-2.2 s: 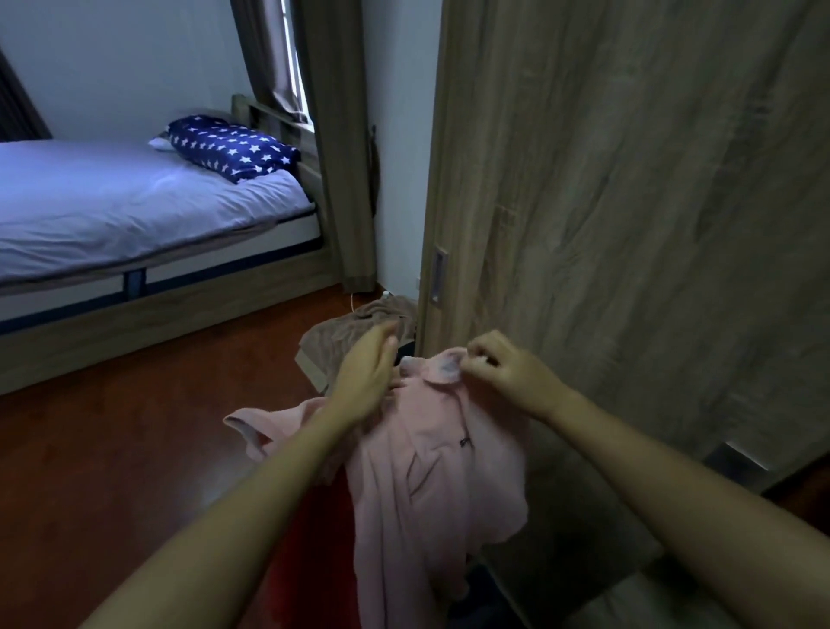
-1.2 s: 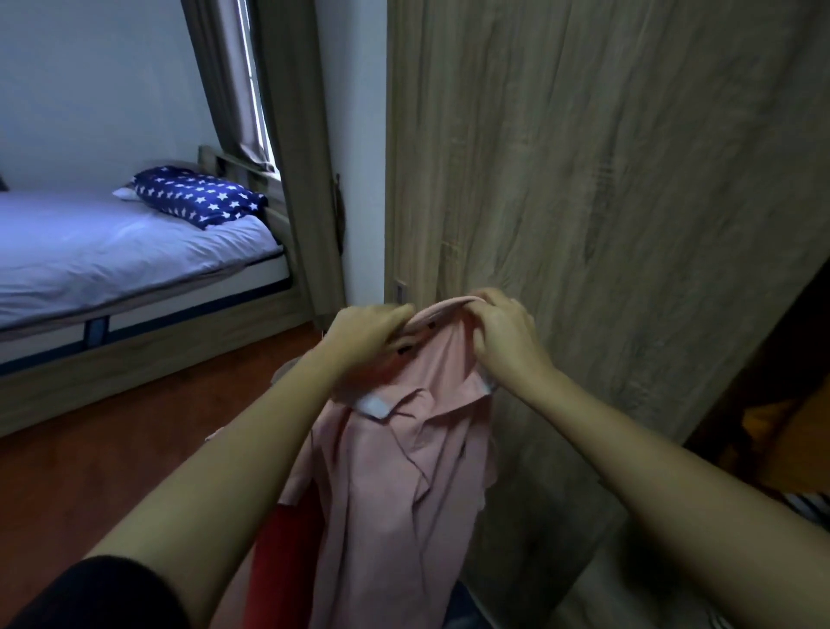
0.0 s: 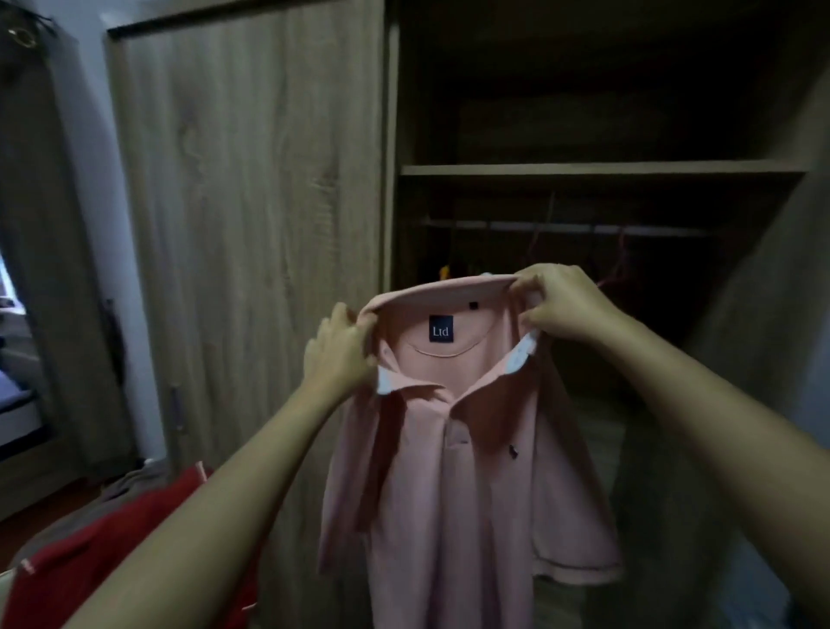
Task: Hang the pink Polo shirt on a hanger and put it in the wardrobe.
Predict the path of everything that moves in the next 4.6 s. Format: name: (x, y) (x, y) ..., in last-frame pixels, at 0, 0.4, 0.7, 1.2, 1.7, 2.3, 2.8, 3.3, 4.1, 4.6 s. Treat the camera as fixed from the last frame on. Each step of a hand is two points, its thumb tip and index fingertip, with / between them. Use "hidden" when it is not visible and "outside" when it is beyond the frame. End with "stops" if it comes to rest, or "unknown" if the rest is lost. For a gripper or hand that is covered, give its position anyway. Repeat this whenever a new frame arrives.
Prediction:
pink polo shirt: (454, 473) (502, 487) (490, 470) (540, 450) (593, 425) (574, 416) (584, 412) (590, 416) (587, 416) (600, 413)
pink plastic hanger: (534, 249) (534, 249) (534, 249) (534, 249) (548, 277) (542, 273) (537, 269) (559, 271) (567, 304) (546, 299)
purple plastic hanger: hidden (573, 289) (573, 289) (573, 289) (573, 289) (573, 289) (573, 289) (573, 289) (573, 289) (608, 279)
left hand: (368, 357)/(374, 331) (402, 332)/(397, 324) (424, 340)/(421, 329) (489, 288)/(492, 290) (555, 282)/(545, 299) (544, 278)/(538, 279) (546, 281)/(538, 280) (568, 288)/(568, 292) (572, 294)/(579, 304) (563, 294)/(571, 301)
right hand: (531, 324)/(512, 305) (598, 358)/(572, 355) (596, 361)/(575, 349) (574, 335)/(567, 328) (612, 340)/(598, 336) (612, 344)/(595, 332) (615, 345)/(597, 334) (621, 348)/(603, 333) (613, 333)/(594, 333) (623, 330)/(610, 328)

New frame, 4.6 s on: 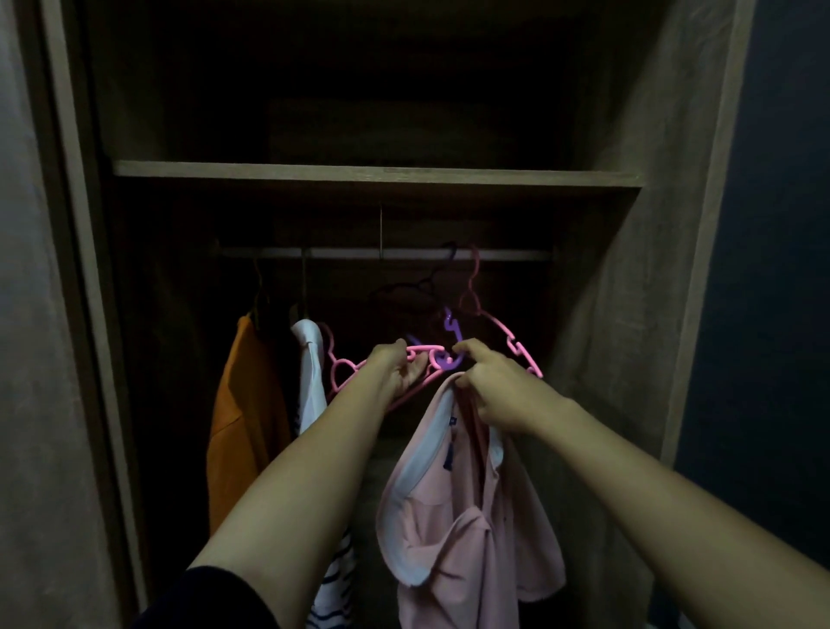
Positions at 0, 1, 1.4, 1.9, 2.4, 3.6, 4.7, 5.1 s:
pink polo shirt: (460, 519) (442, 579) outside outside outside outside outside outside
pink plastic hanger: (366, 370) (396, 428) (250, 546) outside (285, 503) (381, 541) (338, 451) (352, 496)
purple plastic hanger: (449, 324) (468, 349) stops
left hand: (402, 342)/(412, 352) (362, 422)/(356, 434) (123, 600)/outside outside (143, 581)/(135, 552) (199, 522)/(226, 502) (111, 521)/(157, 477) (103, 525)/(185, 452)
right hand: (474, 392)/(460, 387) (471, 443)/(446, 420) (478, 522)/(455, 469) (399, 550)/(339, 477) (327, 476)/(389, 454) (425, 526)/(433, 516) (549, 493)/(554, 486) (539, 532)/(513, 497)

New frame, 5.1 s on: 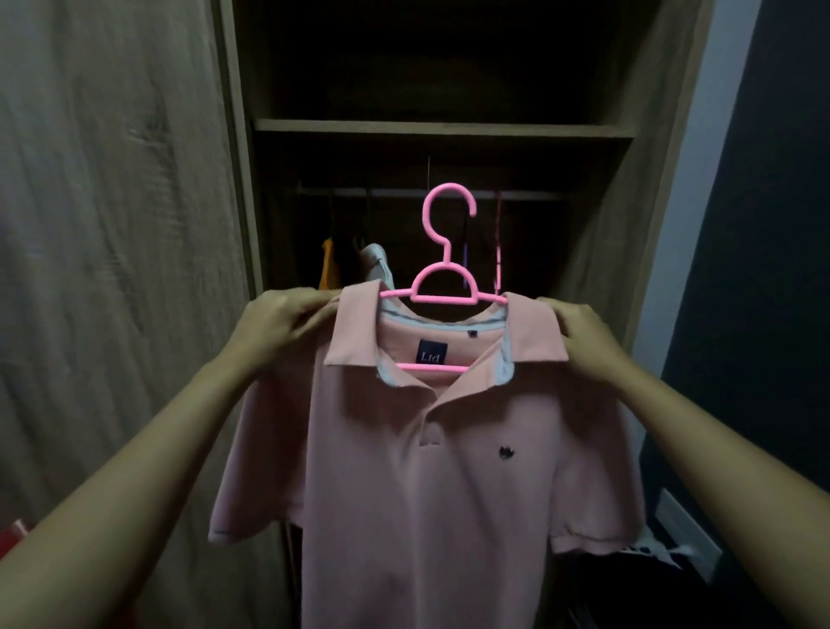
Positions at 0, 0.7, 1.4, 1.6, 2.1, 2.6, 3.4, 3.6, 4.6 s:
pink polo shirt: (428, 480) (452, 455) (427, 458) (413, 456) (364, 459) (409, 460) (460, 366) (450, 347) (428, 339)
pink plastic hanger: (441, 302) (465, 263) (441, 277) (427, 275) (354, 273) (432, 308) (447, 259) (439, 243) (409, 235)
left hand: (338, 299)/(346, 289) (270, 364)/(259, 370) (378, 288)/(384, 242) (380, 293)/(359, 299) (304, 288)/(301, 285) (395, 330)/(374, 331) (397, 277)/(386, 257) (383, 282)/(367, 247) (393, 271)/(378, 240)
right hand: (535, 331)/(523, 321) (566, 278)/(550, 267) (530, 293)/(520, 287) (522, 294)/(509, 281) (581, 418)/(577, 390) (426, 296)/(417, 310) (443, 259)/(437, 254) (438, 245)/(431, 241) (405, 248)/(407, 250)

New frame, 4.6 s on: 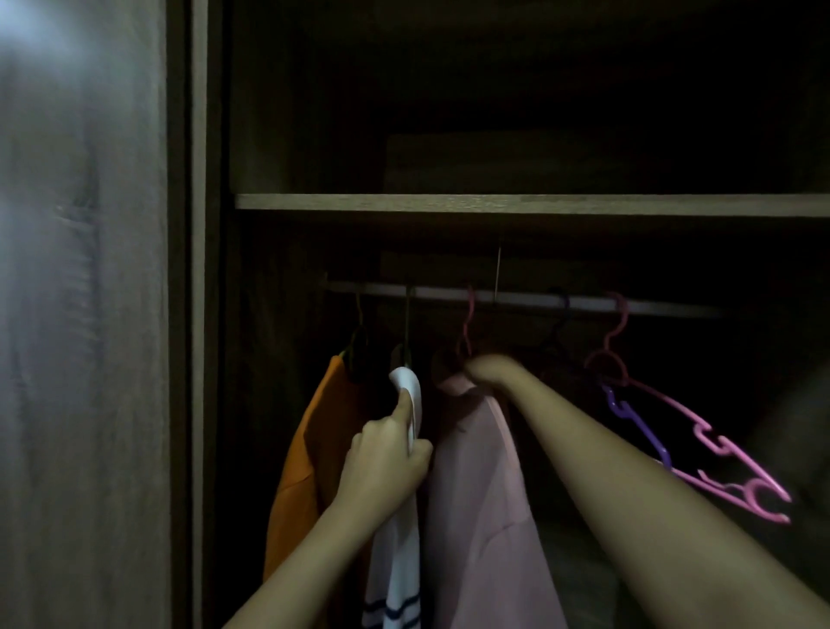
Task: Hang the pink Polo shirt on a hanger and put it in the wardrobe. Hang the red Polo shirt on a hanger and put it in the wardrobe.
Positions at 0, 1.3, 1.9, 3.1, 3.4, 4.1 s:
pink polo shirt: (482, 525) outside stops
left hand: (424, 430)/(406, 371) outside outside outside outside outside
right hand: (456, 375)/(460, 376) outside outside outside outside outside

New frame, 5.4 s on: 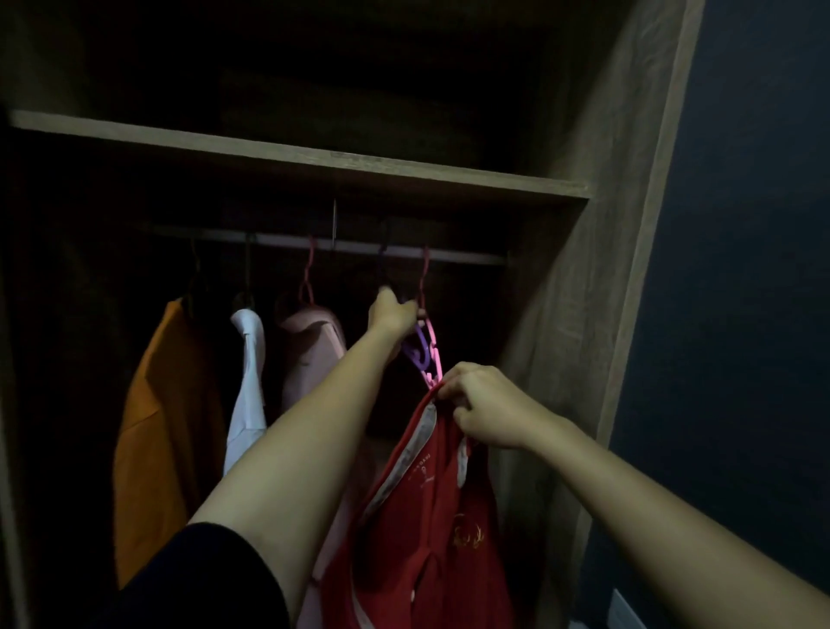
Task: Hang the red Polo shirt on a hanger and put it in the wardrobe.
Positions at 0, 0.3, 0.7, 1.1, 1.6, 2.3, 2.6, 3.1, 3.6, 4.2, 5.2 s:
red polo shirt with white trim: (434, 532) (406, 565) outside outside outside outside outside outside outside outside outside
purple plastic hanger: (412, 340) (366, 358) (171, 480) outside outside outside outside outside (192, 526) (238, 587) (324, 576)
left hand: (415, 308)/(408, 301) (350, 347)/(366, 333) (63, 494)/(84, 508) outside outside outside (133, 611)/(157, 577) outside (30, 535)/(16, 537) (64, 571)/(52, 462) outside/(21, 508)
right hand: (462, 408)/(436, 397) (451, 429)/(429, 407) (436, 546)/(418, 490) outside/(328, 570) outside/(276, 584) outside (339, 625)/outside (401, 578)/(459, 615) outside/(546, 562) (404, 579)/(401, 528) (432, 578)/(433, 539)

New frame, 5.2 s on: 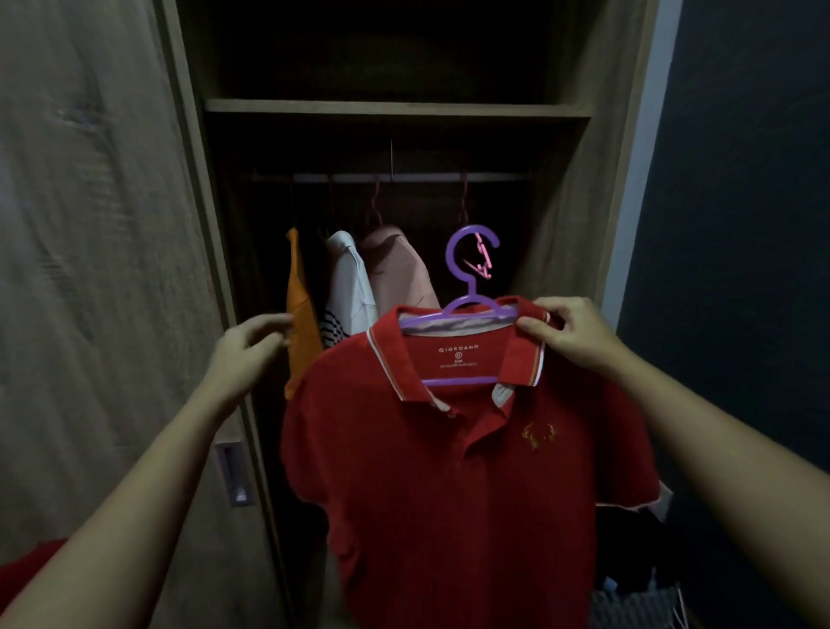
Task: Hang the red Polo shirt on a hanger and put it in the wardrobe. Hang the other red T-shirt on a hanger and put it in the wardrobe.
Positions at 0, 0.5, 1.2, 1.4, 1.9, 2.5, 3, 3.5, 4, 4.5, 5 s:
red polo shirt with white trim: (467, 486) (439, 481) (489, 403) (487, 372) (453, 299) (456, 308) (464, 289) stops
purple plastic hanger: (467, 318) (477, 314) (474, 294) (459, 277) (434, 199) (427, 205) hidden hidden hidden hidden hidden
red T-shirt with striped cuff: (23, 571) (23, 571) (23, 571) (23, 571) (23, 571) (23, 571) (23, 571) (23, 571) outside outside outside
left hand: (288, 343)/(299, 322) (433, 361)/(427, 363) (427, 282)/(430, 260) (421, 281)/(414, 266) (416, 275)/(396, 231) (421, 261)/(396, 227) (306, 305)/(291, 284) outside outside outside (22, 507)/(8, 497)
right hand: (514, 318)/(509, 316) (482, 298)/(485, 322) (470, 313)/(463, 309) (462, 296)/(454, 293) (433, 211)/(428, 221) (427, 212)/(429, 219) (361, 261)/(355, 250) (73, 506)/(76, 489) outside outside (92, 441)/(59, 462)

